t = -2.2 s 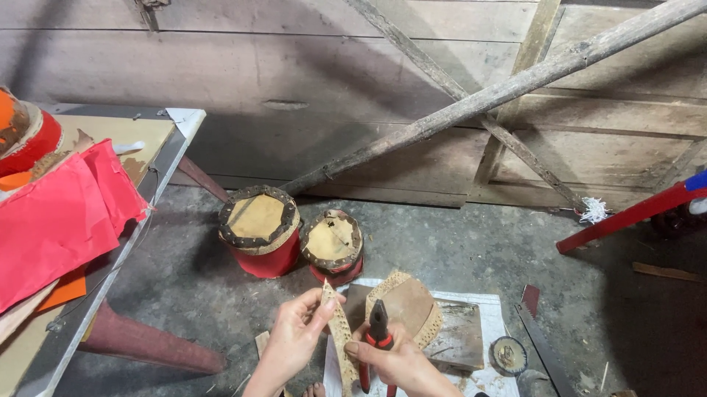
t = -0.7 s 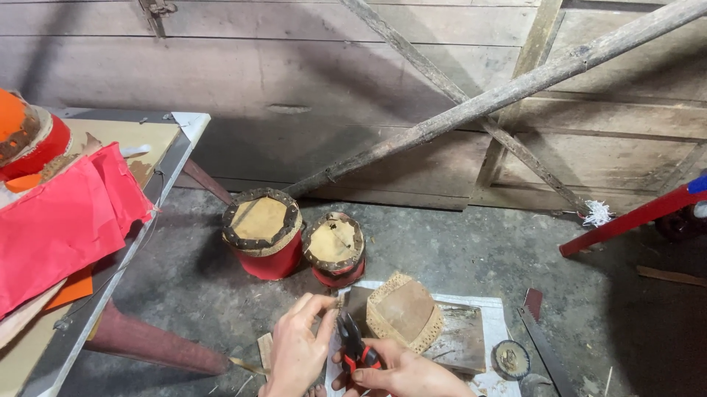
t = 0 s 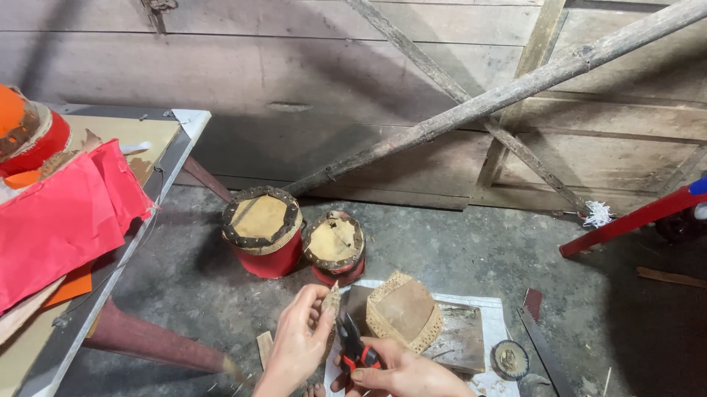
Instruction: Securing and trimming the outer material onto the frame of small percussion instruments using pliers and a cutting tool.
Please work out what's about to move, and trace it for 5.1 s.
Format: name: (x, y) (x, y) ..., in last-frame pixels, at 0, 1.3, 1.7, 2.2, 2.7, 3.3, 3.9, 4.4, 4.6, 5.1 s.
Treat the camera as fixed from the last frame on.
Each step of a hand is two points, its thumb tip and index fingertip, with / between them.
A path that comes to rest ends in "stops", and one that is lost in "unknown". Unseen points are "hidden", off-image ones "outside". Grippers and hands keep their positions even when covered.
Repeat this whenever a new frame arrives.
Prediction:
red and black pliers: (355, 351) (360, 345) (364, 341) (365, 337) (368, 335) (392, 310) (394, 309) (397, 311) (383, 327) (393, 313)
long perforated tan hide strip: (330, 307) (336, 312) (337, 311) (339, 306) (335, 307) (348, 329) (361, 314) (352, 318) (331, 301) (284, 324)
left hand: (330, 315)/(334, 301) (332, 318)/(338, 306) (330, 324)/(340, 307) (329, 320)/(339, 308) (328, 324)/(337, 308) (351, 341)/(357, 326) (350, 334)/(360, 315) (347, 331)/(355, 309) (329, 318)/(334, 303) (353, 336)/(359, 320)
right hand: (358, 378)/(347, 373) (356, 358)/(348, 363) (363, 356)/(350, 356) (363, 352)/(360, 363) (367, 347)/(356, 348) (368, 321)/(373, 301) (371, 316)/(375, 299) (369, 323)/(375, 303) (358, 347)/(361, 329) (371, 320)/(373, 307)

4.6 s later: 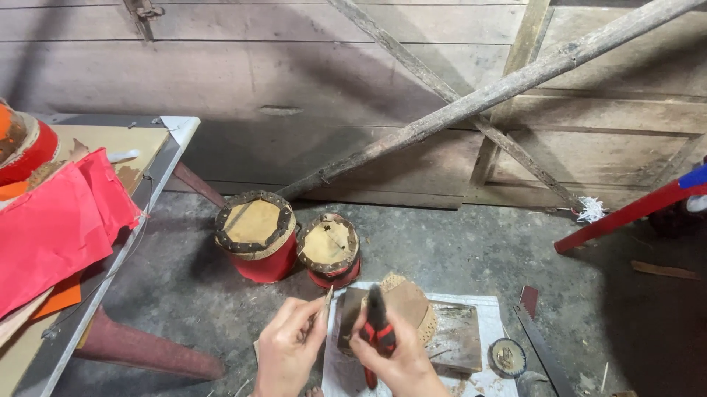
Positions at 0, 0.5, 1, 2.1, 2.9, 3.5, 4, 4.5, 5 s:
red and black pliers: (378, 328) (388, 313) (394, 305) (414, 294) (416, 292) (420, 296) (425, 293) (425, 295) (395, 325)
long perforated tan hide strip: (325, 302) (278, 327) (333, 310) (341, 310) (340, 310) (339, 305) (341, 313) (340, 308) (340, 337)
left hand: (323, 320)/(327, 304) (347, 337)/(352, 321) (327, 329)/(333, 292) (317, 326)/(323, 315) (318, 322)/(322, 318) (311, 316)/(316, 310) (318, 327)/(322, 321) (317, 323)/(317, 320) (312, 336)/(318, 334)
right hand: (353, 348)/(355, 330) (366, 321)/(368, 308) (370, 318)/(375, 301) (397, 293)/(397, 280) (397, 292)/(402, 277) (396, 301)/(401, 287) (402, 294)/(408, 281) (399, 297)/(405, 283) (377, 340)/(373, 331)

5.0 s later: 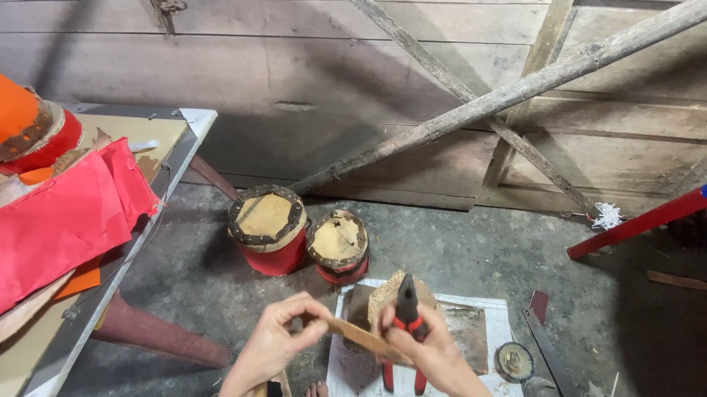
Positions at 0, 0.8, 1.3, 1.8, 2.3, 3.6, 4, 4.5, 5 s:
red and black pliers: (407, 322) (385, 310) (385, 346) (432, 307) (420, 313) stops
long perforated tan hide strip: (351, 331) (365, 335) (354, 312) (363, 318) (371, 336) (373, 339) (372, 339) (370, 341) (369, 344)
left hand: (323, 329)/(330, 327) (350, 339)/(354, 331) (332, 321)/(334, 313) (339, 327)/(342, 322) (381, 345)/(390, 328) (382, 342)/(386, 334) (382, 343)/(386, 336) (380, 344)/(385, 338) (378, 343)/(383, 332)
right hand: (388, 336)/(385, 327) (366, 341)/(365, 315) (366, 355)/(368, 356) (410, 314)/(412, 297) (396, 331)/(397, 313) (400, 326)/(400, 304) (399, 330)/(401, 307) (396, 333)/(403, 314) (396, 326)/(401, 311)

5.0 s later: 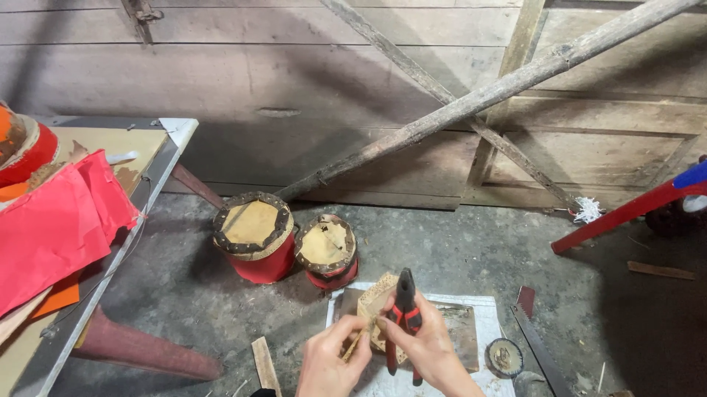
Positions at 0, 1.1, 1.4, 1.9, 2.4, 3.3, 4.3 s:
red and black pliers: (404, 313) (372, 347) (375, 347) (374, 345) (374, 346) (368, 360) (362, 353)
long perforated tan hide strip: (355, 344) (338, 325) (338, 327) (339, 327) (337, 328) (320, 335) (326, 329)
left hand: (364, 342)/(368, 331) (347, 329)/(354, 312) (348, 331)/(355, 314) (346, 333)/(357, 316) (349, 330)/(355, 315) (328, 335)/(342, 316) (335, 331)/(344, 314)
right hand: (382, 325)/(386, 310) (375, 363)/(360, 357) (372, 363)/(362, 362) (372, 357)/(366, 362) (367, 359)/(356, 355) (378, 368)/(363, 378) (366, 369)/(351, 368)

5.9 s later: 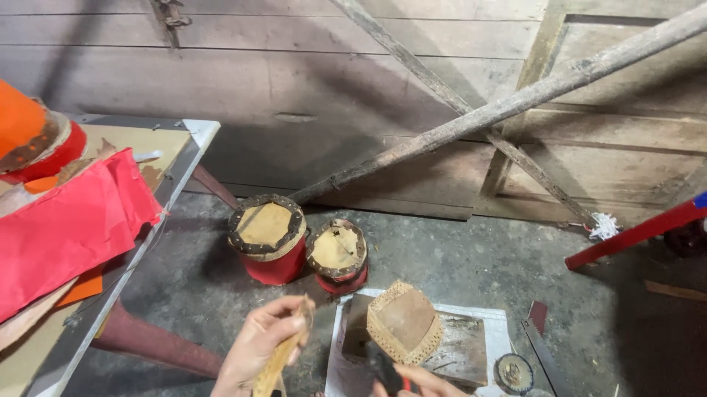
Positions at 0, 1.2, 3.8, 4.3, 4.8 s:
red and black pliers: (389, 377) (382, 359) (382, 373) (375, 367) (375, 368)
long perforated tan hide strip: (279, 358) (341, 334) (331, 361) (331, 344) (337, 346)
left hand: (301, 325)/(312, 305) (350, 345)/(355, 326) (337, 368)/(347, 355) (344, 348)/(348, 341) (345, 351)/(351, 342)
right hand: (404, 394)/(380, 370) (378, 383)/(371, 340) (394, 379)/(376, 370) (368, 384)/(361, 378) unknown

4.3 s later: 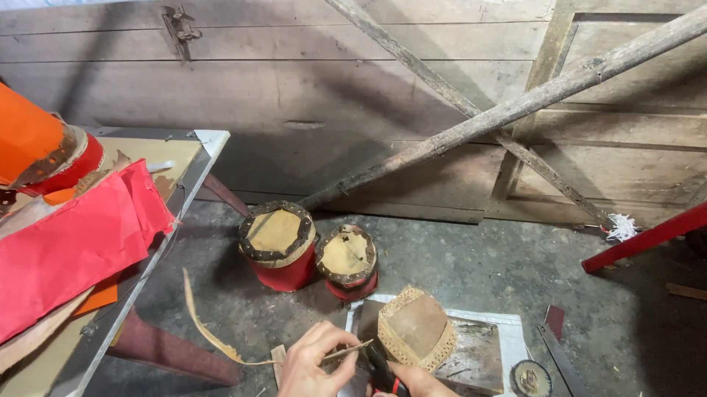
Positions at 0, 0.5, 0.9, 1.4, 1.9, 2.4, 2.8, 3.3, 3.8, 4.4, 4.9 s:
red and black pliers: (384, 377) (384, 378) (384, 379) (386, 378) (387, 395) (389, 377) (387, 375) (388, 375) (381, 376) (383, 388) (385, 387)
long perforated tan hide strip: (338, 354) (344, 355) (352, 358) (346, 357) (329, 336) (344, 352) (346, 354) (355, 354) (353, 357) (318, 337) (332, 336)
left hand: (351, 358)/(355, 351) (352, 361)/(359, 351) (359, 361)/(363, 352) (356, 361)/(358, 355) (339, 344)/(341, 337) (351, 357)/(353, 349) (356, 358)/(361, 352) (357, 359)/(364, 353) (352, 363)/(357, 356) (328, 341)/(330, 338) (339, 345)/(340, 342)

